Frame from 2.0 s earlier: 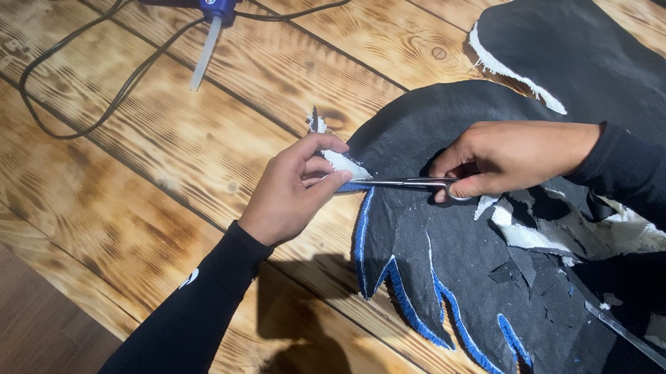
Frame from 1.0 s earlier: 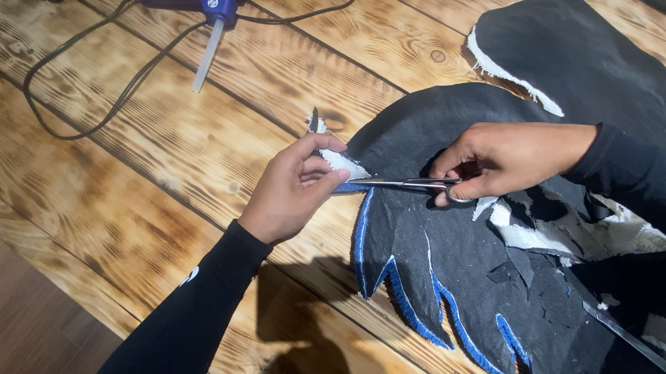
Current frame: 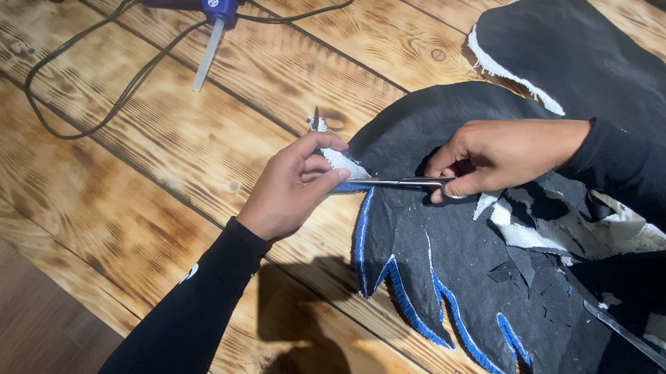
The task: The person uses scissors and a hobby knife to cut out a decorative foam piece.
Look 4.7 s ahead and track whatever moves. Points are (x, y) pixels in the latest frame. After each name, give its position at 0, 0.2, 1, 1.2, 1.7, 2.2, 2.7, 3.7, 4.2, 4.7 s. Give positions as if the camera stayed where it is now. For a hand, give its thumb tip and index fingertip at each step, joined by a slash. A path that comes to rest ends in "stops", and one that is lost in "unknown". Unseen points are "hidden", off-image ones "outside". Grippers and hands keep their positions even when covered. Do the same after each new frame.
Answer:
right hand: (440, 204)/(431, 200) (447, 195)/(433, 193) (445, 200)/(451, 199) (441, 200)/(432, 201) (449, 194)/(437, 190) (450, 196)/(438, 191) (448, 193)/(435, 193) (445, 195)/(440, 195) (436, 202)/(439, 202) (435, 199)/(432, 201)

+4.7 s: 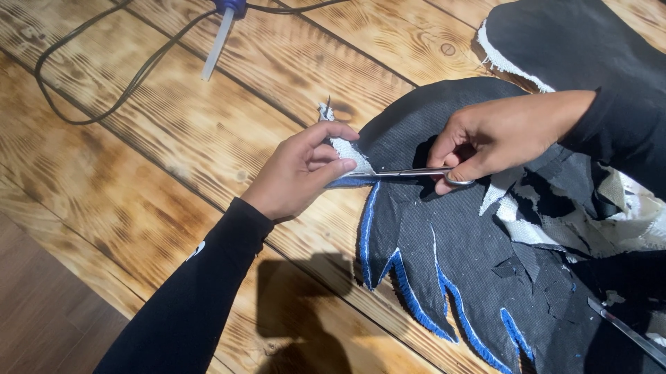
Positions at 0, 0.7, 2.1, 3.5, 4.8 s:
left hand: (351, 166)/(356, 142) (352, 166)/(355, 141) (337, 170)/(341, 124) (339, 171)/(344, 127) (338, 173)/(344, 129)

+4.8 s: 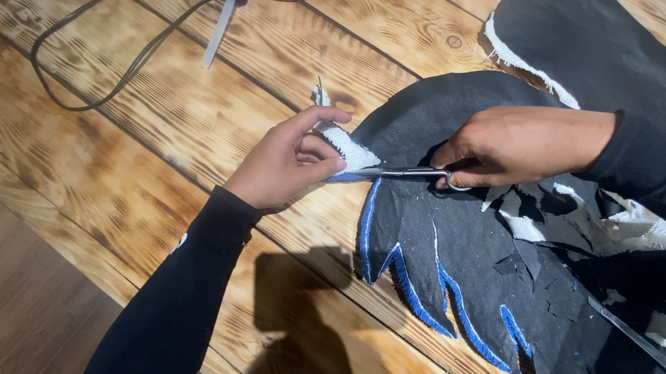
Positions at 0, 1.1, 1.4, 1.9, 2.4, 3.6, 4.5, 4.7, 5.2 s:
right hand: (449, 191)/(440, 184) (444, 194)/(436, 195) (452, 190)/(441, 191) (449, 192)/(430, 185) (445, 193)/(444, 185) (450, 195)/(436, 187) (449, 196)/(452, 186) (449, 201)/(456, 196) (447, 202)/(455, 188)

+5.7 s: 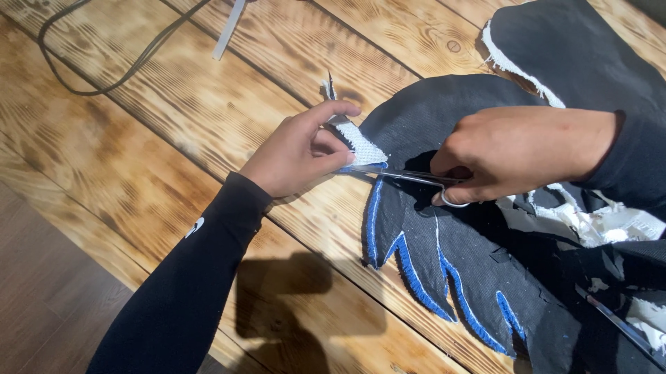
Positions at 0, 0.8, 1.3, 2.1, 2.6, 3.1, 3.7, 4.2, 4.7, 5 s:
metal scissors: (414, 177) (423, 170) (428, 169) (423, 165) (430, 162) (426, 160) (419, 163) stops
left hand: (349, 160)/(356, 112) (346, 157)/(353, 160) (350, 166)/(352, 158) (347, 160)/(357, 152) (350, 157)/(360, 151) (350, 156)/(361, 151) (349, 158)/(359, 155) stops
right hand: (446, 205)/(465, 190) (461, 200)/(460, 189) (469, 200)/(437, 172) (453, 191)/(423, 167) (461, 189)/(435, 162) (460, 181)/(433, 165) (457, 183)/(422, 160) (457, 183)/(422, 160) (458, 179)/(424, 159) (453, 180)/(416, 159)

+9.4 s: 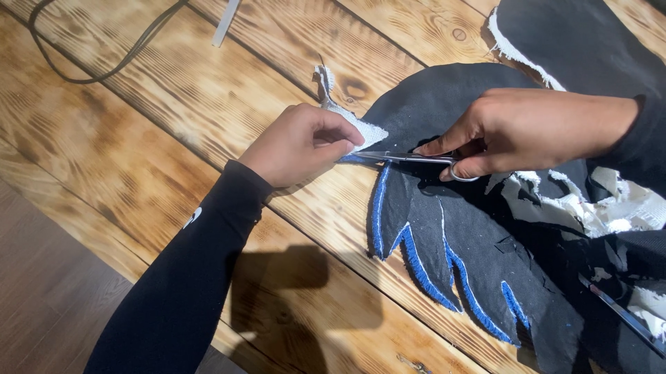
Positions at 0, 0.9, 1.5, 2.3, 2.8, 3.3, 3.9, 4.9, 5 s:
frayed white fabric strip: (352, 119) (364, 133) stops
left hand: (351, 147)/(358, 145) (353, 145)/(362, 127) stops

